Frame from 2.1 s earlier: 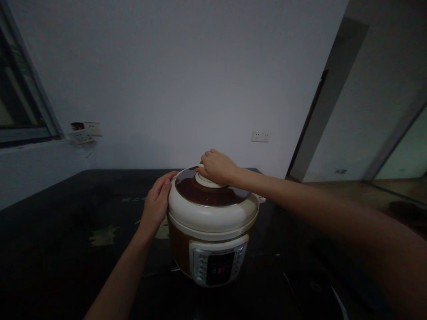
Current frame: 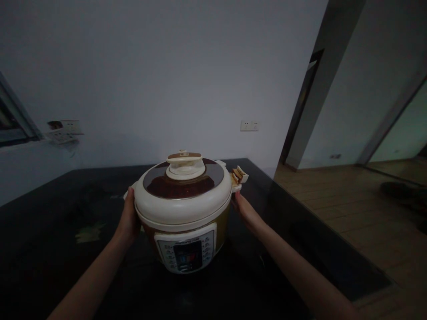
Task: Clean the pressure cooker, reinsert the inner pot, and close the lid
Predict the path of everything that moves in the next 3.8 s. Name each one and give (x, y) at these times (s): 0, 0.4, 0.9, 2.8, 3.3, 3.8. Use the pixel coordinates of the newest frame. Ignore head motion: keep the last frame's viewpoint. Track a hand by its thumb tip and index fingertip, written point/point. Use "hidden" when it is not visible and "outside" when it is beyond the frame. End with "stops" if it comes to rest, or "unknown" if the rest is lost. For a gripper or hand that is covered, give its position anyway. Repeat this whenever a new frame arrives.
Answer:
brown and cream pressure cooker body: (184, 238) (183, 242) (182, 242) (216, 226) (216, 218) (215, 211)
cream and maroon pressure cooker lid: (183, 187) (182, 188) (181, 189) (223, 184) (221, 178) (220, 173)
left hand: (133, 184)/(152, 181) (137, 180)/(152, 179) (138, 182)/(152, 180) (183, 185)/(191, 182) (182, 180)/(190, 178) (176, 187)/(176, 180)
right hand: (235, 190)/(224, 186) (233, 177)/(225, 173) (232, 175)/(225, 175) (254, 176)/(249, 175) (251, 172)/(246, 170) (260, 181)/(254, 180)

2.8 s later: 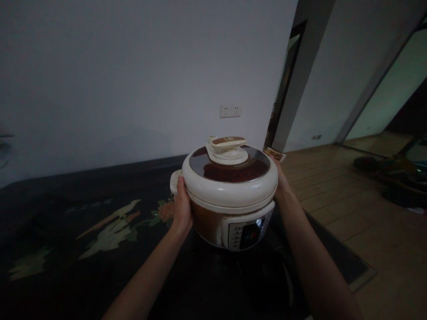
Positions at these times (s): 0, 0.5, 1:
brown and cream pressure cooker body: (230, 220) (226, 212) (225, 203)
cream and maroon pressure cooker lid: (230, 169) (225, 164) (223, 158)
left hand: (181, 176)/(190, 172) (179, 171)/(188, 168) (172, 180)/(170, 172)
right hand: (267, 155)/(259, 156) (260, 151)/(252, 152) (274, 160)/(264, 161)

